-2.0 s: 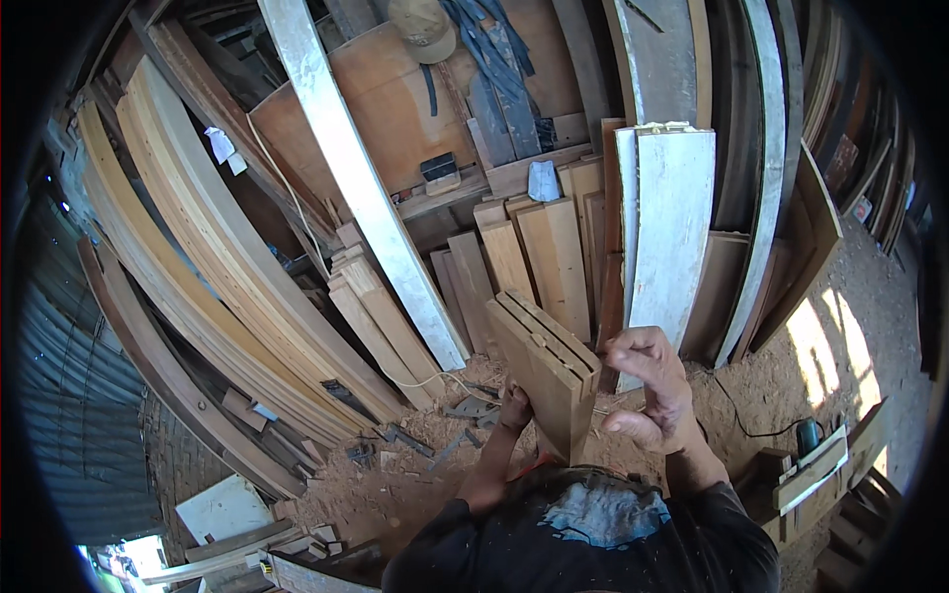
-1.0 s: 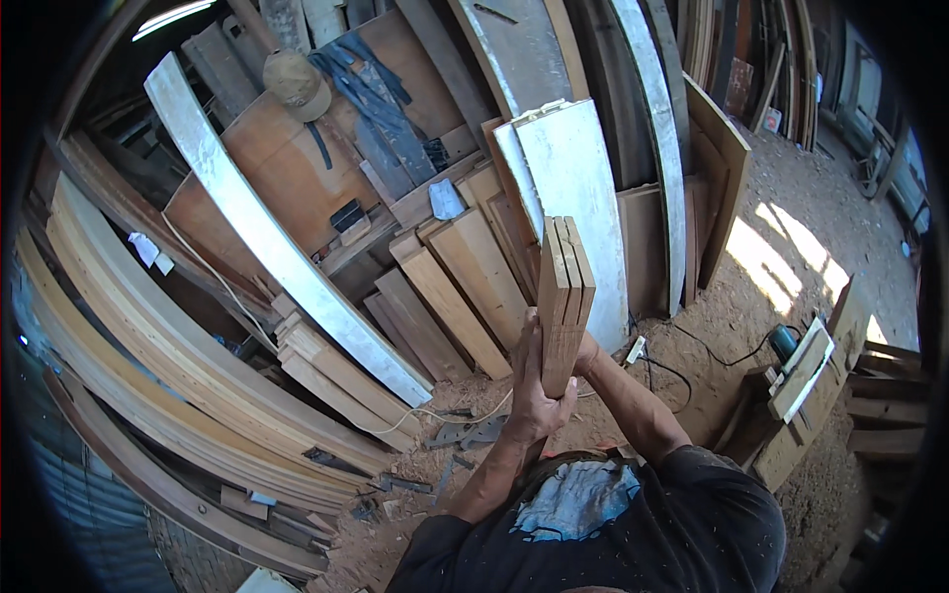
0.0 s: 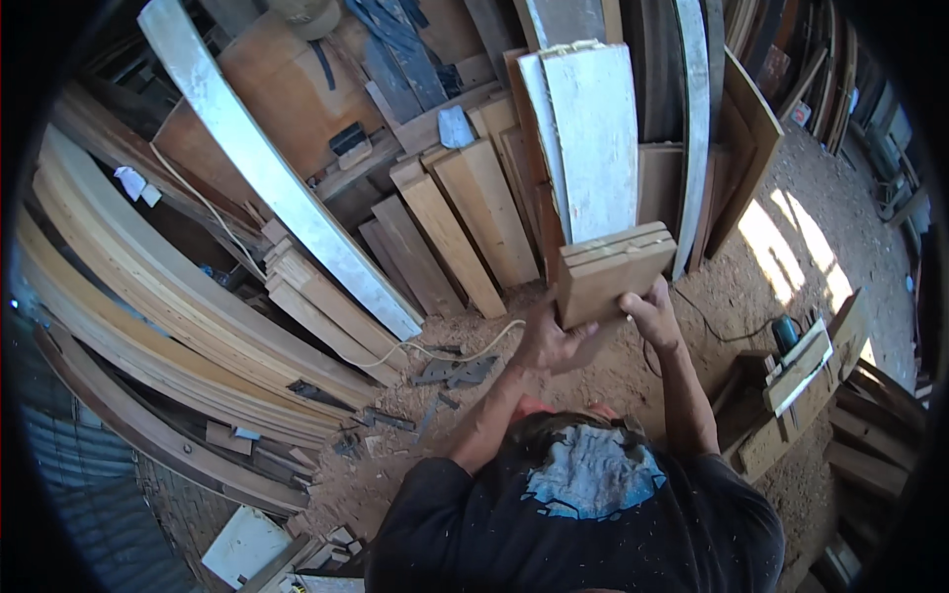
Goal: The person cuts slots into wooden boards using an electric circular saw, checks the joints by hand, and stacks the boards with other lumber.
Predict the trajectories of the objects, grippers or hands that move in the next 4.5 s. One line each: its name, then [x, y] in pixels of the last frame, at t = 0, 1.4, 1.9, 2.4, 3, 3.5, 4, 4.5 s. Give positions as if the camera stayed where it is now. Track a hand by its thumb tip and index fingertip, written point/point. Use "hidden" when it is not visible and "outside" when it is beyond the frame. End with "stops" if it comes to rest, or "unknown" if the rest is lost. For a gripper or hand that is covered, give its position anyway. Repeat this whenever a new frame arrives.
wooden board with slotted ends: [605, 285] [549, 229] [636, 315] [667, 496] [636, 517] [655, 517] stops
left hand: [594, 321]/[580, 288] [546, 264]/[550, 250] [614, 250]/[636, 268] [684, 486]/[679, 481] [668, 421]/[662, 423] [731, 347]/[729, 349] [749, 354]/[746, 356] [757, 342]/[755, 339]
right hand: [629, 293]/[611, 261] [542, 202]/[555, 193] [647, 361]/[667, 373] [628, 530]/[612, 533] [617, 534]/[598, 540] [644, 527]/[637, 539] [713, 426]/[704, 427] [771, 429]/[772, 430]

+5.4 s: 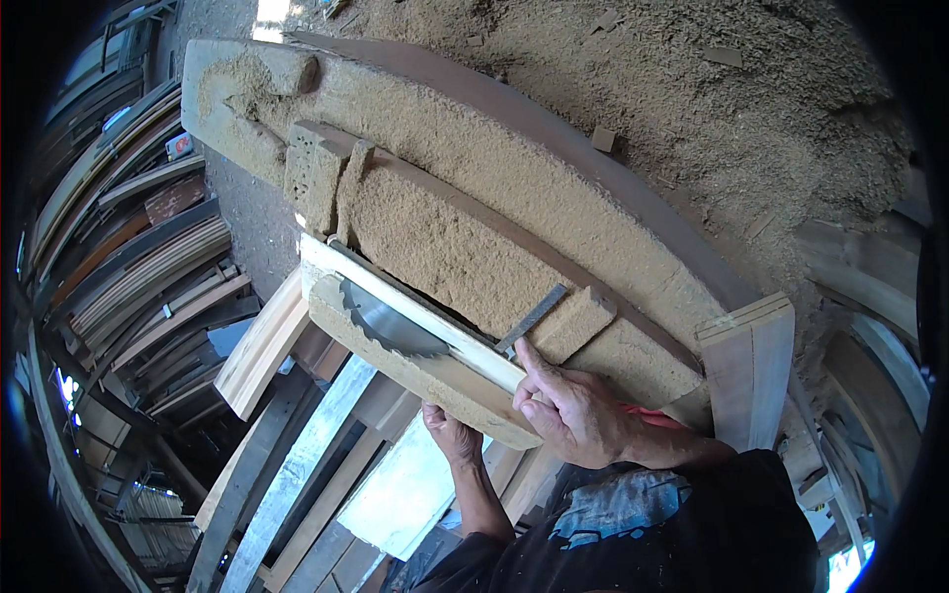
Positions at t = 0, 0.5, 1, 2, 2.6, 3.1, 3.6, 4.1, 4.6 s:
left hand: [450, 395]/[443, 383] [453, 398]/[446, 391] [451, 405]/[444, 396] [461, 423]/[454, 418] [461, 370]/[463, 363] [462, 245]/[465, 241] [471, 225]/[474, 222] stops
right hand: [528, 407]/[524, 338] [529, 403]/[511, 344] [534, 406]/[511, 345] [544, 407]/[518, 341] [637, 387]/[610, 389] [521, 305]/[526, 291] [513, 282]/[519, 270] [502, 267]/[509, 258] [487, 255]/[493, 247]

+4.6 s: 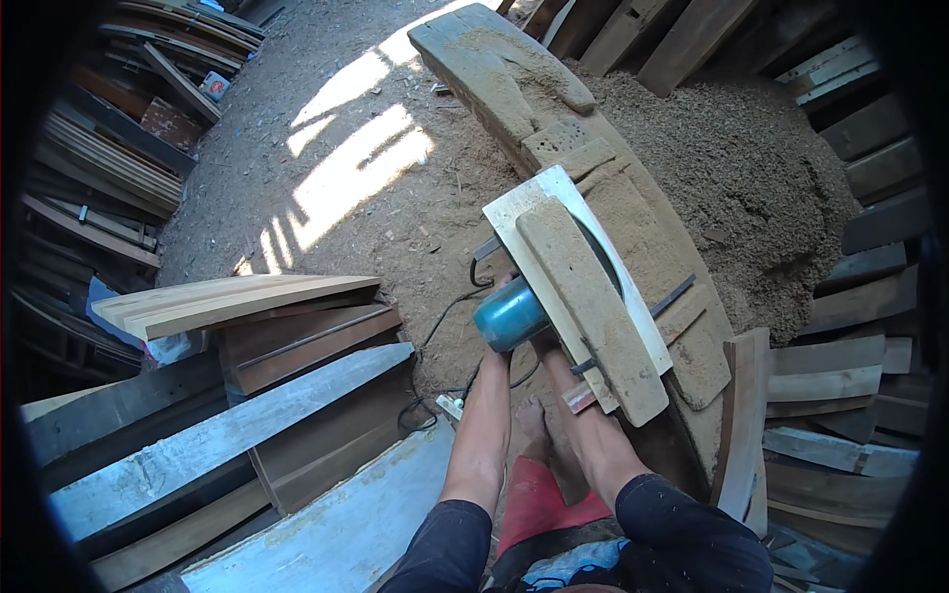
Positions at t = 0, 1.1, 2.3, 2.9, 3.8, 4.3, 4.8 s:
wooden board with slotted ends: [744, 430] [731, 442] [767, 441] [760, 434] [832, 439] [911, 350] hidden
left hand: [515, 292]/[510, 293] [686, 462]/[676, 432] [750, 432]/[768, 394] [738, 440]/[771, 421] [802, 439]/[827, 383] [795, 413]/[833, 393] unknown
right hand: [525, 321]/[527, 319] [717, 480]/[757, 426] [775, 530]/[782, 468] [762, 530]/[778, 474] [818, 495]/[833, 458] [885, 467]/[886, 442] unknown

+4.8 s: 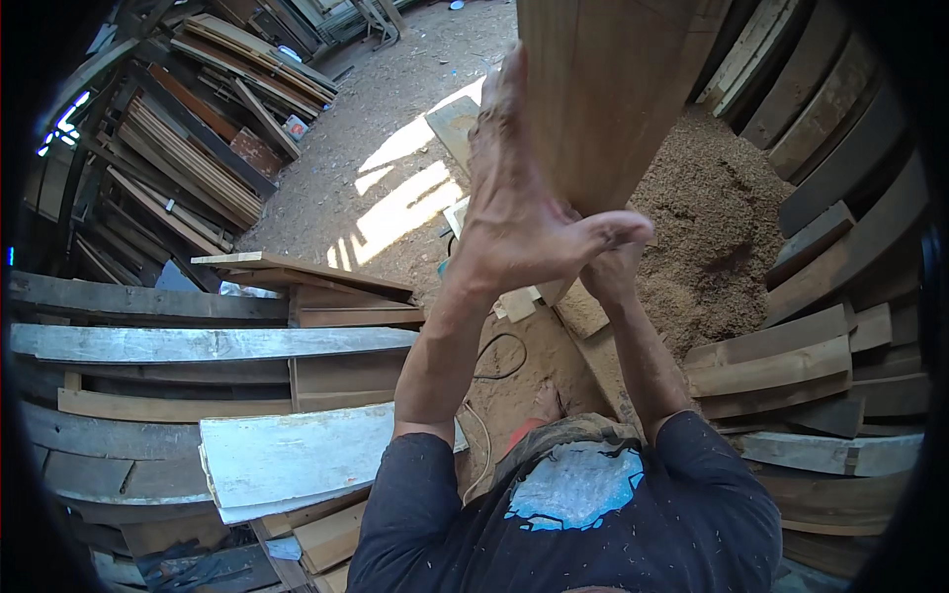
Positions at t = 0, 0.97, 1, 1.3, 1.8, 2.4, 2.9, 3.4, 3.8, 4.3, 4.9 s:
wooden board with slotted ends: [601, 104] [509, 119] [506, 120] [504, 115] [478, 108] [467, 115] [450, 109] [428, 85] [425, 69] [493, 140] [516, 143]
left hand: [636, 205]/[536, 75] [525, 128]/[418, 23] [523, 127]/[412, 25] [509, 121]/[398, 24] [485, 99]/[380, 18] [460, 75]/[373, 10] [445, 59]/[368, 8] [425, 54]/[360, 7] [360, 26]/[229, 7] [507, 139]/[470, 70] [539, 155]/[481, 90]
right hand: [560, 207]/[569, 209] [511, 263]/[514, 252] [510, 262]/[513, 251] [505, 254]/[507, 245] [491, 232]/[496, 228] [479, 213]/[477, 174] [463, 189]/[467, 170] [449, 169]/[449, 132] [440, 139]/[449, 110] [538, 184]/[505, 176] [534, 290]/[532, 233]

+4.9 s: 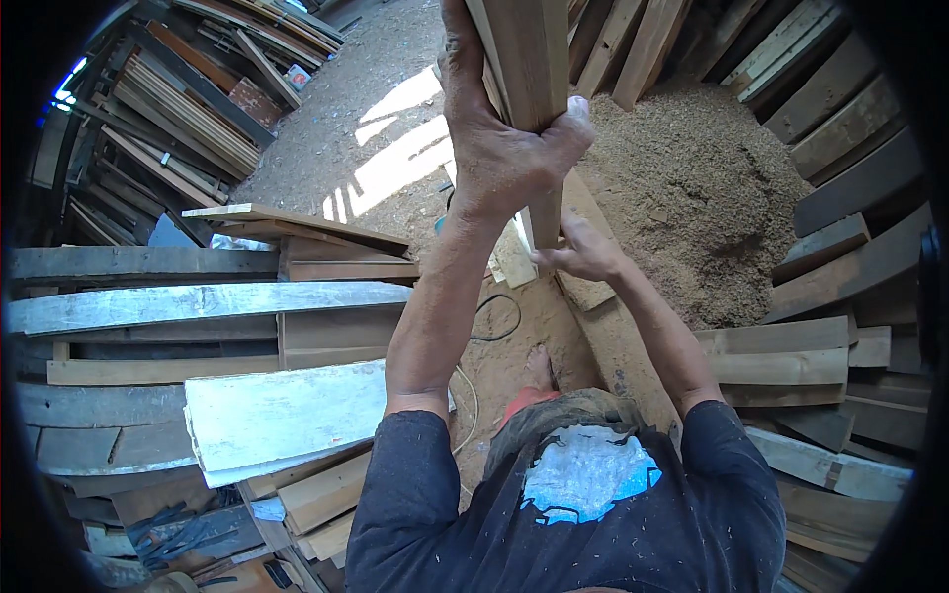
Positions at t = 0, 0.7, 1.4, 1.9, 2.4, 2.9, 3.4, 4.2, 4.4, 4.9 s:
wooden board with slotted ends: [534, 96] [537, 95] [509, 85] [495, 72] [479, 93] [468, 81] [428, 29] [595, 214] [609, 225] [641, 199]
left hand: [565, 110]/[502, 30] [551, 109]/outside [527, 87]/outside [506, 58]/outside [476, 29]/outside [463, 17]/outside outside [465, 337]/[420, 308] [472, 345]/[431, 319] [489, 363]/[472, 343]
right hand: [538, 258]/[539, 196] [528, 251]/[532, 234] [511, 218]/[519, 211] [502, 199]/[511, 193] [489, 177]/[497, 166] [473, 148]/[483, 140] [461, 104]/[468, 77] [700, 117]/[691, 121] [705, 127]/[702, 135] [683, 195]/[632, 186]

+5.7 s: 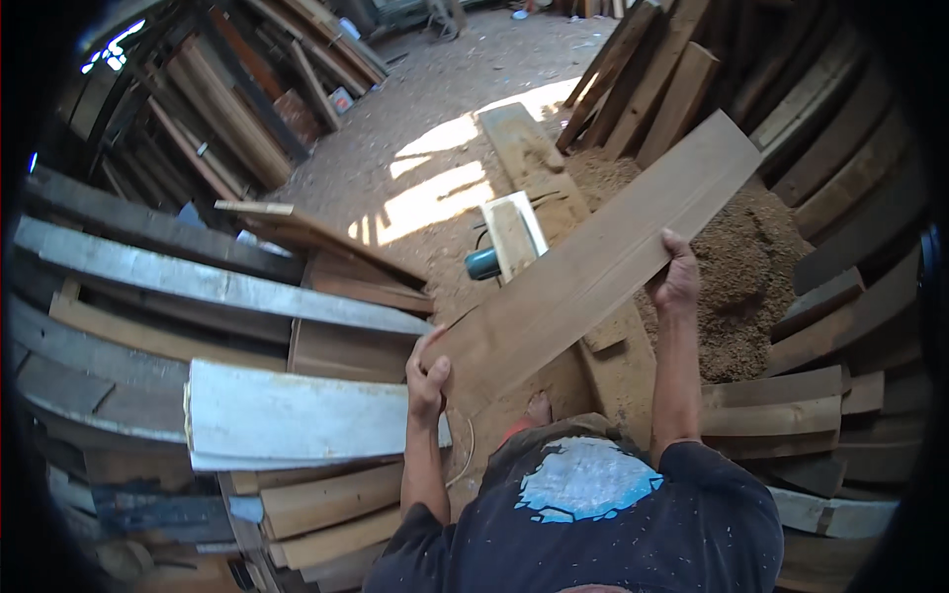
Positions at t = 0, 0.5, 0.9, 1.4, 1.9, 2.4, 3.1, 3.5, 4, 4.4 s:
wooden board with slotted ends: [586, 274] [538, 305] [550, 307] [533, 297] [534, 288] [537, 290] [551, 308] [545, 358] [509, 380] [519, 437]
left hand: [445, 363]/[445, 333] [415, 316]/[429, 287] [434, 310]/[440, 290] [514, 329]/[472, 264] [504, 300]/[449, 244] [500, 302]/[456, 244] [525, 339]/[490, 276] [464, 407]/[435, 355] [363, 483]/[340, 433] [382, 562]/[374, 517]
right hand: [662, 231]/[650, 220] [638, 291]/[631, 288] [643, 302]/[637, 299] [633, 317]/[620, 315] [635, 326]/[619, 328] [634, 327]/[617, 330] [646, 347]/[630, 348] [641, 368]/[626, 362] [671, 290]/[643, 281] [614, 304]/[605, 305]

